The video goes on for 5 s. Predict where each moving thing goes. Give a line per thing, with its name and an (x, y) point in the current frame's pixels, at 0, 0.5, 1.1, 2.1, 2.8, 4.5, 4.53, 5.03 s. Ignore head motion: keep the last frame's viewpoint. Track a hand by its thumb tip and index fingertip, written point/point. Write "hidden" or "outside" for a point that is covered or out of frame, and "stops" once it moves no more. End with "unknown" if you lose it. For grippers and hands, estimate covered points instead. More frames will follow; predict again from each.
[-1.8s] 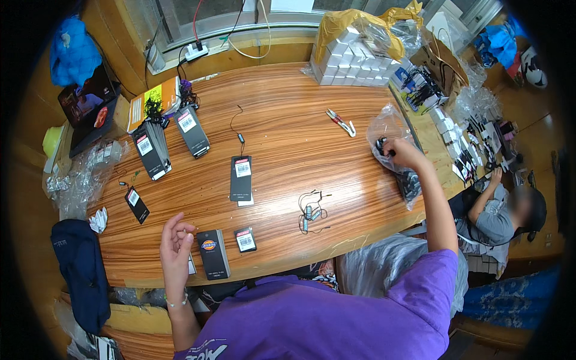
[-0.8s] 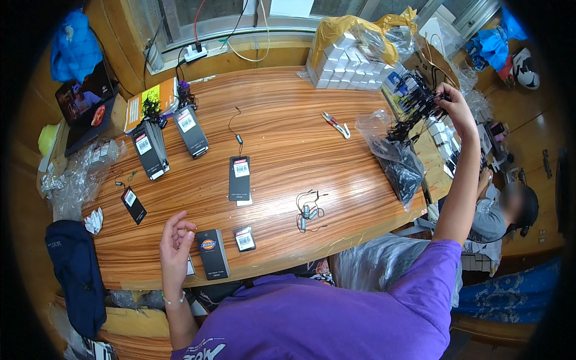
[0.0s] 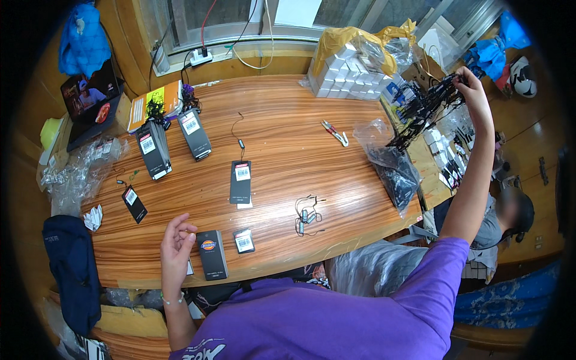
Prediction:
clear plastic bag of black tag strings: (393, 171) (393, 171) (393, 171) (393, 171) (396, 169) (382, 163) stops
tangled bunch of black tag strings: (425, 110) (428, 101) (430, 99) (313, 200) (307, 207) stops
left hand: (194, 235)/(187, 215) (195, 238)/(188, 218) (197, 238)/(191, 217) (199, 238)/(193, 218) (204, 237)/(199, 218) (193, 248)/(192, 241) (200, 250)/(196, 239) (210, 250)/(201, 229)
right hand: (452, 83)/(454, 81) (458, 72)/(459, 67) (469, 64)/(468, 57) (341, 203)/(331, 200) (370, 161)/(364, 150) (382, 172)/(384, 158) (363, 182)/(364, 168) (249, 238)/(247, 225)

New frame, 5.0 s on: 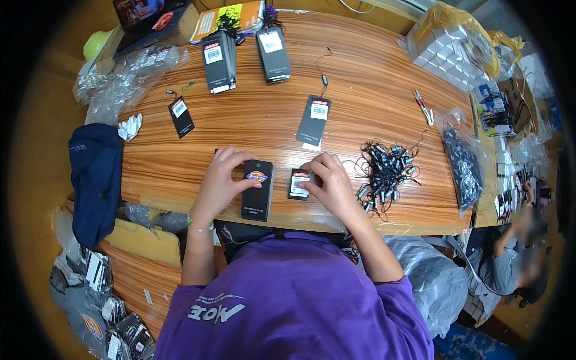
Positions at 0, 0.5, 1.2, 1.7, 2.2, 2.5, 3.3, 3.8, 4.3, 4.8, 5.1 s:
tangled bunch of black tag strings: (387, 171) (387, 171) (387, 171) (387, 171) (376, 179) (375, 180) (413, 165) stops
black Dickies hang tag: (256, 190) (255, 184) (285, 187) (346, 199) (326, 204) (324, 213) (311, 191) (312, 172) (312, 174) (315, 168) (312, 157)
small barcode tag: (300, 184) (299, 179) (281, 174) (352, 193) (329, 194) (326, 202) (314, 181) (314, 162) (317, 161) (320, 157) hidden
black tag string with plastic seal: hidden hidden (387, 147) (368, 178) (341, 176) (339, 185) (387, 142) (340, 167) (330, 199) (327, 194) (328, 183)
left hand: (257, 185)/(254, 159) (250, 168)/(252, 153) (273, 173)/(276, 155) (349, 185)/(355, 183) (326, 185)/(332, 181) (323, 192)/(330, 187) (308, 176)/(314, 166) (309, 160)/(311, 138) (312, 161)/(315, 144) (314, 163)/(319, 147) (318, 167)/(325, 152)
right hand: (304, 184)/(307, 169) (304, 175)/(305, 159) (391, 148)/(394, 147) (373, 175)/(372, 169) (413, 168)/(412, 152) (405, 163)/(406, 151) (401, 135)/(397, 135) (343, 165)/(346, 159) (329, 160)/(336, 155) (331, 160)/(337, 157) (332, 159)/(342, 150)

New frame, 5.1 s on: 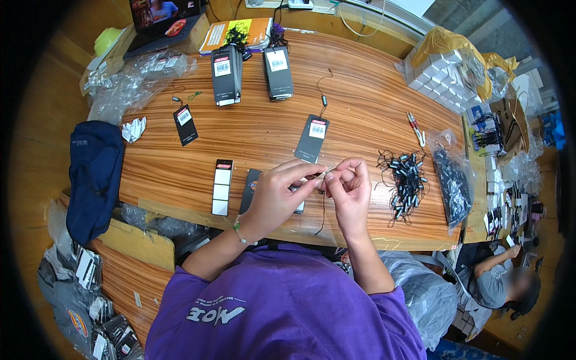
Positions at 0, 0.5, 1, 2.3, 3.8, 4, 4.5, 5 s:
black Dickies hang tag: (310, 172) (307, 153) (327, 179) hidden hidden hidden (341, 200) (318, 190)
small barcode tag: hidden hidden hidden hidden hidden hidden (341, 187) (320, 187)
black tag string with plastic seal: (323, 198) (324, 197) (327, 182) (321, 202) (347, 198) (339, 187) (328, 177) (320, 165)
narrow white-paneled tag with red top: (221, 187) (221, 187) (221, 187) (295, 180) (304, 149) (335, 175) (342, 170) (341, 176)
left hand: (314, 182)/(322, 169) (317, 186)/(331, 176) (317, 181)/(326, 167) (297, 168)/(295, 155) (331, 184)/(339, 180) (324, 175)/(328, 174) (336, 189)/(332, 171) (321, 174)/(323, 159)
right hand: (328, 176)/(337, 167) (337, 173)/(339, 163) (401, 152)/(397, 151) (324, 180)/(333, 166) (384, 154)/(379, 155) (414, 151)/(406, 151) (403, 147)/(400, 143) (347, 174)/(348, 163)

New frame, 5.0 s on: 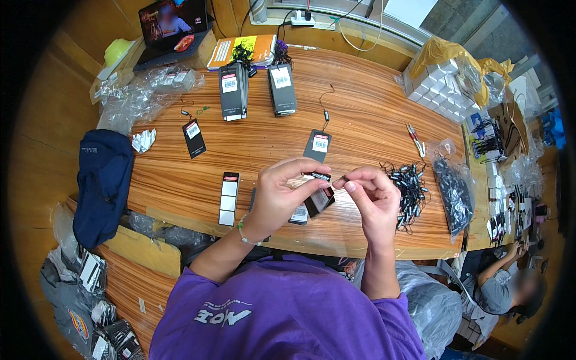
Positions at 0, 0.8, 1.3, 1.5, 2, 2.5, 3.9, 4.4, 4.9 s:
black Dickies hang tag: (320, 201) (331, 200) (325, 207) (323, 208) (326, 211) (323, 195) (331, 178) (336, 161) (335, 162)
small barcode tag: (321, 197) (329, 195) hidden hidden hidden (322, 192) (336, 166) (338, 149) (337, 150)
black tag string with plastic seal: (321, 177) (326, 178) (327, 187) (329, 191) (330, 193) (346, 171) (368, 140) (350, 121) (347, 121)
narrow white-paneled tag with red top: (341, 187) (340, 198) (338, 204) (338, 206) (336, 211) hidden (313, 198) (327, 180) (328, 182)
left hand: (323, 185)/(324, 172) (323, 184)/(326, 169) (325, 191)/(330, 180) (329, 196)/(333, 186) (330, 199)/(335, 188) (335, 172)/(331, 144) (339, 162)/(343, 154) (335, 146)/(335, 133) (313, 170)/(322, 146)
right hand: (346, 185)/(348, 175) (340, 186)/(352, 178) (335, 194)/(349, 183) (336, 200)/(346, 189) (337, 201)/(345, 195) (338, 183)/(337, 178) (404, 115)/(391, 119) (362, 81)/(361, 84) (336, 164)/(341, 144)

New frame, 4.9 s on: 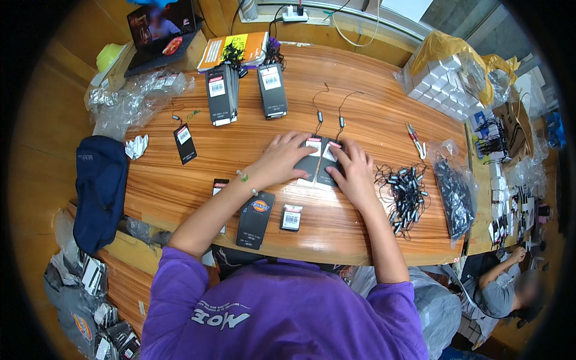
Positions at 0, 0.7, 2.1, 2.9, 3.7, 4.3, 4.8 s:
black Dickies hang tag: (256, 219) (256, 219) (256, 219) (257, 217) (286, 226) (291, 230) (336, 242)
small barcode tag: (291, 218) (291, 218) (291, 218) (296, 217) (285, 216) (291, 222) (341, 234)
black tag string with plastic seal: hidden hidden hidden hidden (401, 192) (417, 176) (350, 203)
left hand: (306, 174)/(317, 148) outside outside (257, 211)/(256, 188) (276, 214)/(275, 197) (282, 219)/(285, 206) (336, 227)/(343, 217)
right hand: (332, 168)/(336, 147) (330, 194)/(332, 182) (316, 202)/(315, 192) (301, 217)/(304, 206) (403, 197)/(404, 193) (414, 178)/(415, 176) (351, 208)/(359, 195)

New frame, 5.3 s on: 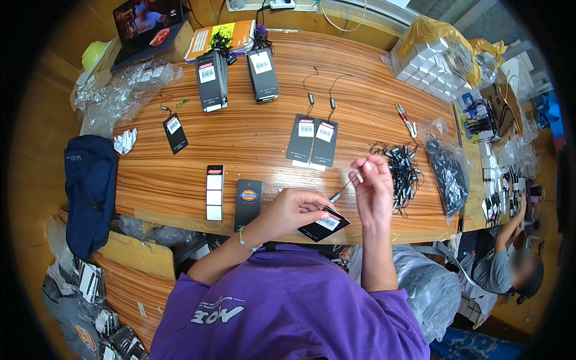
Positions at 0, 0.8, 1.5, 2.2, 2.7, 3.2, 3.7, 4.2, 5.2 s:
black Dickies hang tag: (322, 227) (314, 192) (321, 182) (312, 171) (324, 184) (337, 197) hidden hidden hidden
small barcode tag: (328, 220) (319, 186) hidden hidden hidden hidden hidden hidden hidden
black tag string with plastic seal: (336, 197) (327, 189) (327, 191) (336, 189) (340, 217) (344, 211) (321, 212) (322, 208) (325, 205)
narrow white-paneled tag with red top: (214, 193) (214, 193) (214, 193) (214, 193) (214, 193) (214, 192) (300, 186) (322, 183) (304, 160)
left hand: (327, 215)/(333, 210) (315, 185)/(317, 174) (318, 192)/(319, 183) (320, 192)/(327, 186) (289, 189)/(287, 161) (211, 184)/(209, 159) (300, 180)/(299, 170) (317, 191)/(320, 180) (318, 200)/(330, 196)
right hand: (368, 165)/(371, 157) (329, 192)/(332, 192) (330, 183)/(328, 185) (341, 182)/(339, 182) (391, 188)/(386, 187) (380, 195)/(383, 183) (323, 191)/(335, 171) (332, 187)/(343, 166) (339, 194)/(342, 189)

